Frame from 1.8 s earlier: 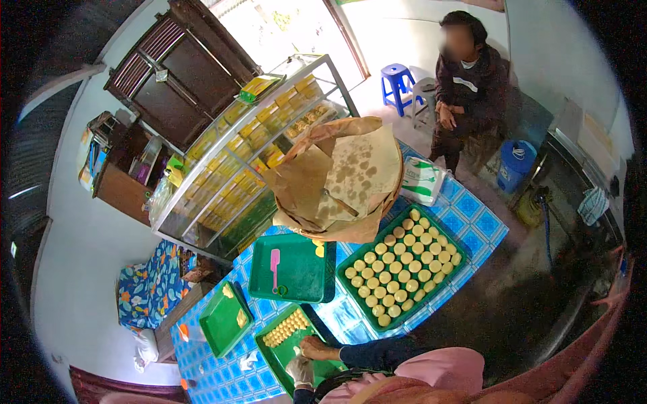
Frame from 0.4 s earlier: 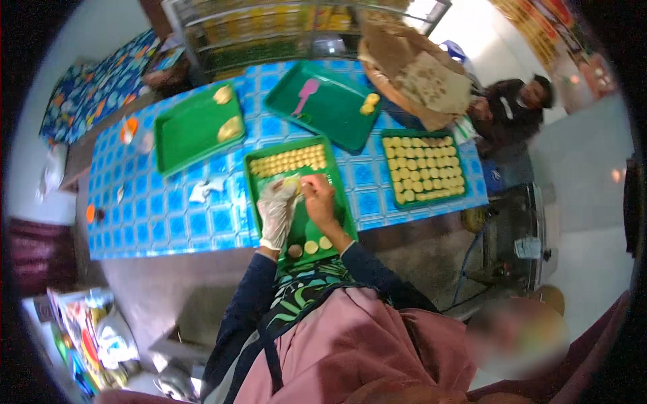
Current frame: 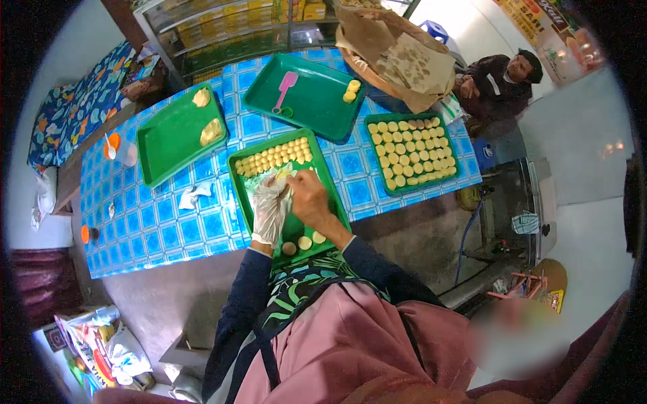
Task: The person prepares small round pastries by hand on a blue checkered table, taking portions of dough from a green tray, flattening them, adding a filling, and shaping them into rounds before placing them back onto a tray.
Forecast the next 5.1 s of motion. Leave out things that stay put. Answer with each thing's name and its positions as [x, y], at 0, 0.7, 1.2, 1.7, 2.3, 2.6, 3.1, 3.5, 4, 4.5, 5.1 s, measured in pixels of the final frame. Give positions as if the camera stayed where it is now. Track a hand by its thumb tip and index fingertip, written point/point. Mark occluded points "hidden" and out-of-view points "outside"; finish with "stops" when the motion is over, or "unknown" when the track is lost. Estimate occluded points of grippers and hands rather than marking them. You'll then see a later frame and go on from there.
round filled pastry: [284, 176] [288, 185] [288, 193] [293, 198] [292, 195] [296, 187] [297, 188] [297, 184] [296, 177] [294, 171] [281, 168]
left hand: [284, 182]/[282, 173] [283, 184]/[284, 167] [283, 187]/[284, 170] [291, 188]/[291, 171] [286, 184]/[288, 173] [298, 191]/[297, 178] [286, 182]/[291, 175] [292, 181]/[294, 177] [289, 176]/[291, 169] [286, 174]/[287, 163] [269, 167]/[275, 154]
right hand: [296, 187]/[290, 179] [294, 185]/[286, 170] [294, 190]/[284, 180] [300, 182]/[287, 183] [294, 195]/[290, 177] [299, 183]/[293, 166] [306, 181]/[302, 172] [303, 183]/[305, 179] [302, 184]/[301, 171] [296, 181]/[302, 168] [304, 176]/[302, 170]

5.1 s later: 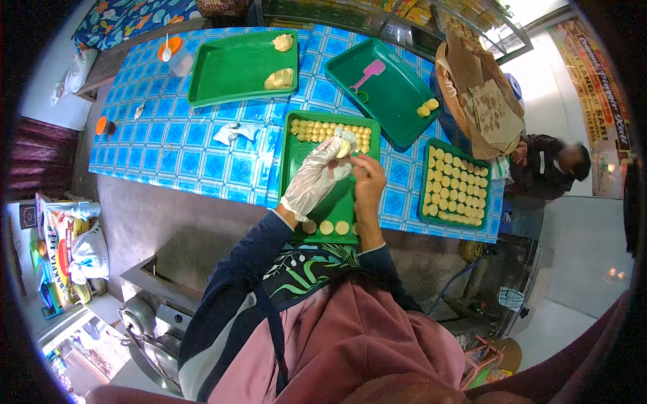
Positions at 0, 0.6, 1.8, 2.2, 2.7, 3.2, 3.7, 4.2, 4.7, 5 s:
round filled pastry: [343, 148] [354, 154] [347, 172] [330, 152] [344, 145] [369, 155] [385, 157] [428, 140] [356, 211] [300, 215]
left hand: [333, 143]/[342, 132] [345, 156]/[349, 148] [349, 179]/[351, 166] [308, 137]/[313, 117] [333, 133]/[342, 121] [353, 135]/[365, 129] [371, 147]/[380, 139] [290, 126]/[320, 109] [241, 175]/[238, 161] [219, 177]/[217, 164]
right hand: [357, 166]/[358, 159] [355, 161]/[357, 150] [352, 169]/[349, 159] [316, 182]/[313, 158] [336, 161]/[352, 136] [349, 162]/[378, 132] [371, 167]/[381, 152] [426, 143]/[424, 133] [353, 212]/[351, 208] [301, 215]/[297, 210]

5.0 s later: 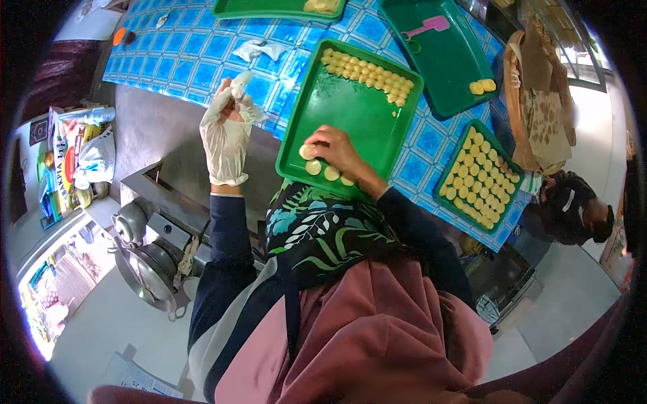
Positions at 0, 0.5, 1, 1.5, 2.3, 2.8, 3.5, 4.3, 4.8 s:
pale dough wrapper piece: hidden hidden hidden hidden hidden [359, 120] [345, 118] [345, 119] [342, 114]
left hand: [224, 94]/[226, 79] [236, 56]/[277, 48] [344, 91]/[373, 105] [307, 149]/[325, 136] [295, 142]/[308, 148] [308, 139]/[321, 145] [311, 112]/[321, 104] [304, 129]/[304, 129] [316, 123]/[319, 115]
right hand: [309, 151]/[307, 145] [303, 129]/[303, 119] [354, 122]/[352, 125] [408, 169]/[409, 160] [397, 92]/[399, 91] [367, 119]/[363, 112] [322, 138]/[311, 130] [357, 91]/[345, 69] [361, 98]/[354, 73]

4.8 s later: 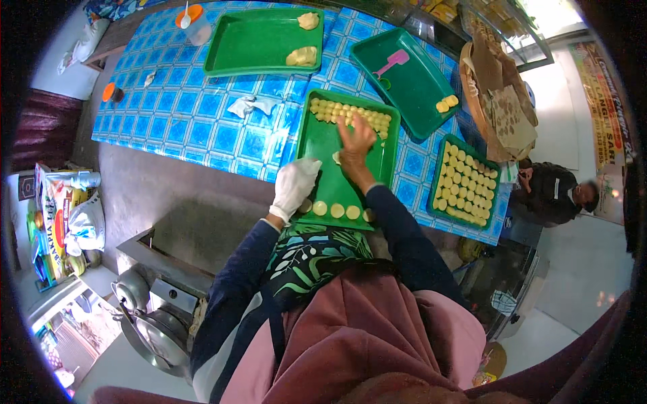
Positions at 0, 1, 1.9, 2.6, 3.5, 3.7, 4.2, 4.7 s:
left hand: [317, 169]/[319, 161] [324, 172]/[326, 157] [324, 183]/[332, 156] [329, 175]/[325, 172] [327, 172]/[325, 159] [328, 166]/[326, 163] [333, 164]/[326, 162] [333, 157]/[327, 160]
right hand: [351, 141]/[343, 120] [344, 129]/[336, 109] [360, 184]/[342, 164] [355, 164]/[341, 148] [408, 134]/[403, 119] [445, 113]/[443, 106] [437, 109]/[435, 106] [378, 137]/[379, 125]

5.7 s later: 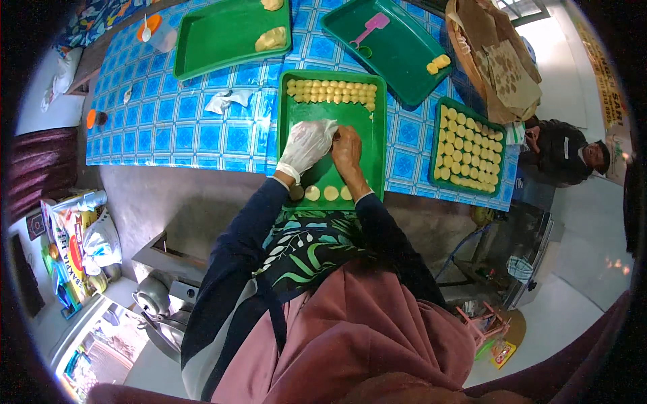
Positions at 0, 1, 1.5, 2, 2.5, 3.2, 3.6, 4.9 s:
pale dough wrapper piece: hidden [338, 135] [335, 133] [364, 141] [372, 161] [364, 147] [355, 126] [359, 122]
yellow filling disc: hidden [338, 133] [335, 132] [364, 140] hidden hidden hidden hidden
left hand: [327, 138]/[327, 132] [330, 130]/[330, 125] [332, 133]/[332, 129] [361, 139]/[358, 126] [378, 149]/[372, 124] [360, 132]/[357, 113] [354, 126]/[358, 112] [352, 120]/[353, 110]
right hand: [330, 137]/[334, 132] [355, 129]/[353, 124] [344, 138]/[346, 127] [372, 138]/[365, 129] [383, 147]/[379, 142] [391, 148]/[363, 123] [391, 124]/[360, 102] [371, 115]/[366, 112]

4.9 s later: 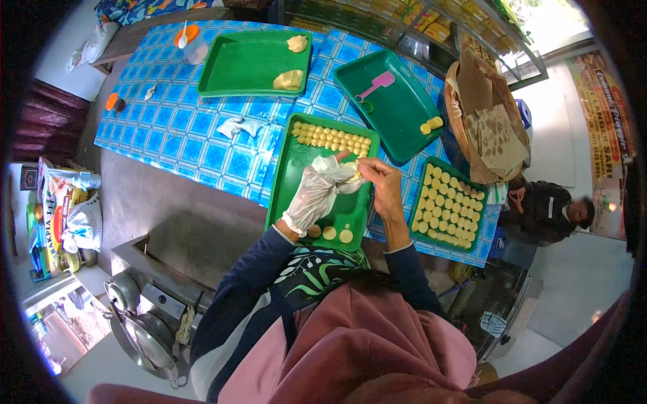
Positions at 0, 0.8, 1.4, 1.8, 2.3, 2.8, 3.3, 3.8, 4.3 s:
pale dough wrapper piece: [351, 171] [356, 169] [373, 177] [370, 180] [369, 180] [351, 189] [349, 187] [341, 174] [335, 168]
left hand: [344, 168]/[347, 160] [352, 169]/[351, 159] [368, 174]/[368, 165] [370, 178]/[374, 173] [360, 173]/[366, 166] [348, 181]/[357, 175] [349, 178]/[355, 175] [345, 173]/[346, 166] [343, 170]/[340, 160]
right hand: [362, 166]/[358, 163] [367, 186]/[370, 168] [382, 185]/[391, 162] [376, 187]/[377, 172] [369, 188]/[373, 165] [355, 198]/[354, 176] [355, 192]/[357, 177] [350, 186]/[354, 180] [348, 177]/[350, 175]

